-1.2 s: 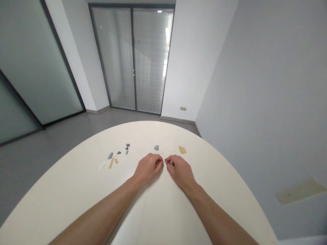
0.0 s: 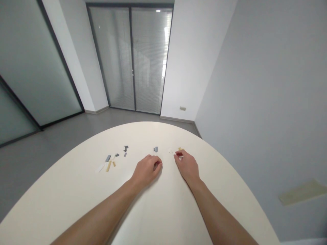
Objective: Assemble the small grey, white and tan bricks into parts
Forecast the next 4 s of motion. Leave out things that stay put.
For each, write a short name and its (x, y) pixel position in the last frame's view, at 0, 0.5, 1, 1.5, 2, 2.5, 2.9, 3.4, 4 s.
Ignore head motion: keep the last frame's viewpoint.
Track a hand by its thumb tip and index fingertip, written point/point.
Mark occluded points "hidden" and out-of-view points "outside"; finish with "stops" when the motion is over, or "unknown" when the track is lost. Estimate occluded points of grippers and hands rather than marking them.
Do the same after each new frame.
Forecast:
flat white brick plate: (113, 159) (113, 159) (113, 159) (113, 159) (113, 159) hidden hidden hidden (148, 166)
left hand: (159, 164)/(161, 166) (160, 163)/(161, 165) (160, 164)/(161, 166) (160, 165)/(161, 167) (157, 166)/(158, 166) (114, 161)/(114, 154) (117, 162)/(116, 159) (130, 165)/(130, 167) (148, 167)/(151, 166)
right hand: (177, 155)/(176, 154) (176, 156)/(176, 155) (174, 158)/(173, 154) (175, 157)/(175, 147) (175, 158)/(176, 147) (176, 158)/(177, 148) (175, 158)/(176, 148) (174, 159)/(175, 148) (160, 166)/(157, 164)

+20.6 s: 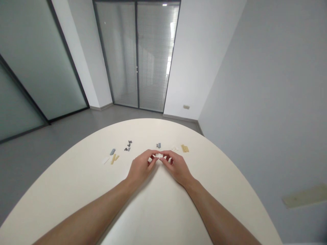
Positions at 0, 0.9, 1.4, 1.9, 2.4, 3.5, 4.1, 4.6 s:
flat white brick plate: (159, 156) (159, 155) (164, 150) (176, 147) hidden hidden hidden hidden
left hand: (156, 157)/(160, 153) (156, 156)/(160, 156) (156, 157)/(158, 153) (158, 162)/(160, 161) (158, 163)/(161, 161) (158, 163)/(161, 162) (154, 160)/(155, 155) (137, 150)/(132, 142)
right hand: (161, 158)/(159, 154) (161, 157)/(159, 155) (168, 152)/(166, 151) (179, 148)/(177, 146) (171, 154)/(168, 153) (172, 156)/(167, 150) (171, 156)/(166, 155) (171, 157)/(166, 156)

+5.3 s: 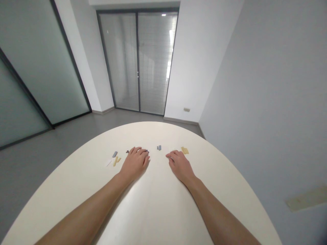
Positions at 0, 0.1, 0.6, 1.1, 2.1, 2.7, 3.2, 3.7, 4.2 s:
dark grey brick: (146, 150) (150, 154) (160, 159) stops
left hand: (149, 157)/(150, 155) (151, 158)/(153, 158) (157, 163)/(162, 161) (157, 160)/(161, 160) stops
right hand: (171, 158)/(166, 157) (171, 159)/(166, 157) (160, 163)/(160, 159) (161, 161)/(159, 160) (161, 159)/(158, 158) (160, 161)/(159, 157) (159, 162)/(158, 158) (159, 163)/(159, 159) (158, 164)/(161, 162)

